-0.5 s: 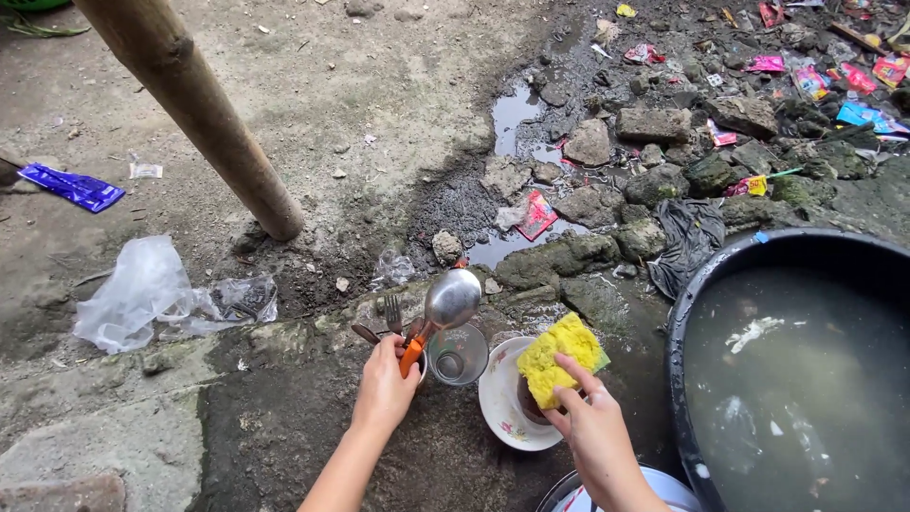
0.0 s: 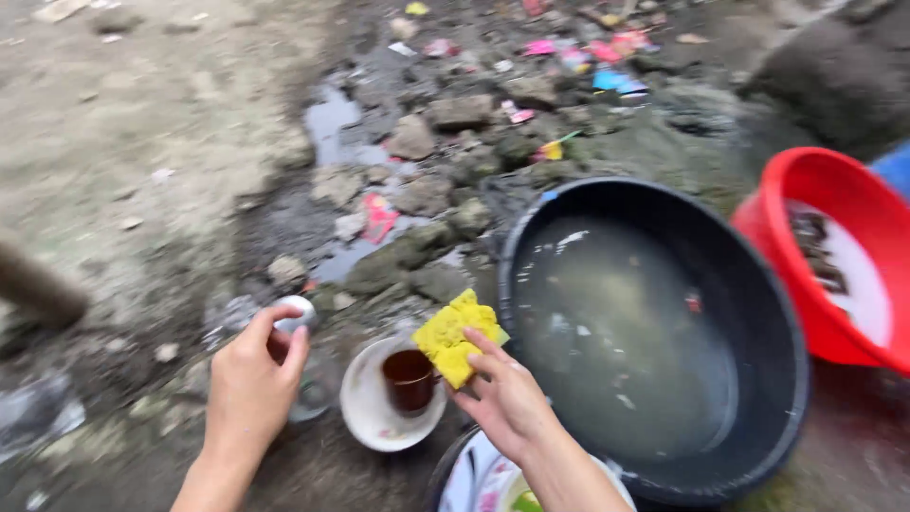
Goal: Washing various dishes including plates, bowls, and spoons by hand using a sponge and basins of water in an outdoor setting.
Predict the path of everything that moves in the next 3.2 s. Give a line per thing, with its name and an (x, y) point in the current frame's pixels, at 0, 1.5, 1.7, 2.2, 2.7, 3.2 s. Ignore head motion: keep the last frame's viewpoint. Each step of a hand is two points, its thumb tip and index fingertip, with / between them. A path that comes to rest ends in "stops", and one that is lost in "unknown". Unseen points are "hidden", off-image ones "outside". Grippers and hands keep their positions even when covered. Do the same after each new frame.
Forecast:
yellow sponge: (459, 336) (501, 320) (484, 310) (481, 309) (479, 278) (473, 250)
large black plastic basin: (647, 338) (664, 299) (637, 273) (651, 279) (653, 267) (650, 234)
left hand: (305, 336)/(302, 317) (500, 320)/(488, 310) (483, 310)/(473, 304) (477, 310)/(467, 313) (476, 277)/(480, 274) (472, 252)/(475, 248)
right hand: (468, 359)/(463, 331) (783, 379)/(813, 395) (763, 333)/(792, 343) (769, 341)/(804, 350) (786, 300)/(786, 312) (788, 171)/(788, 177)

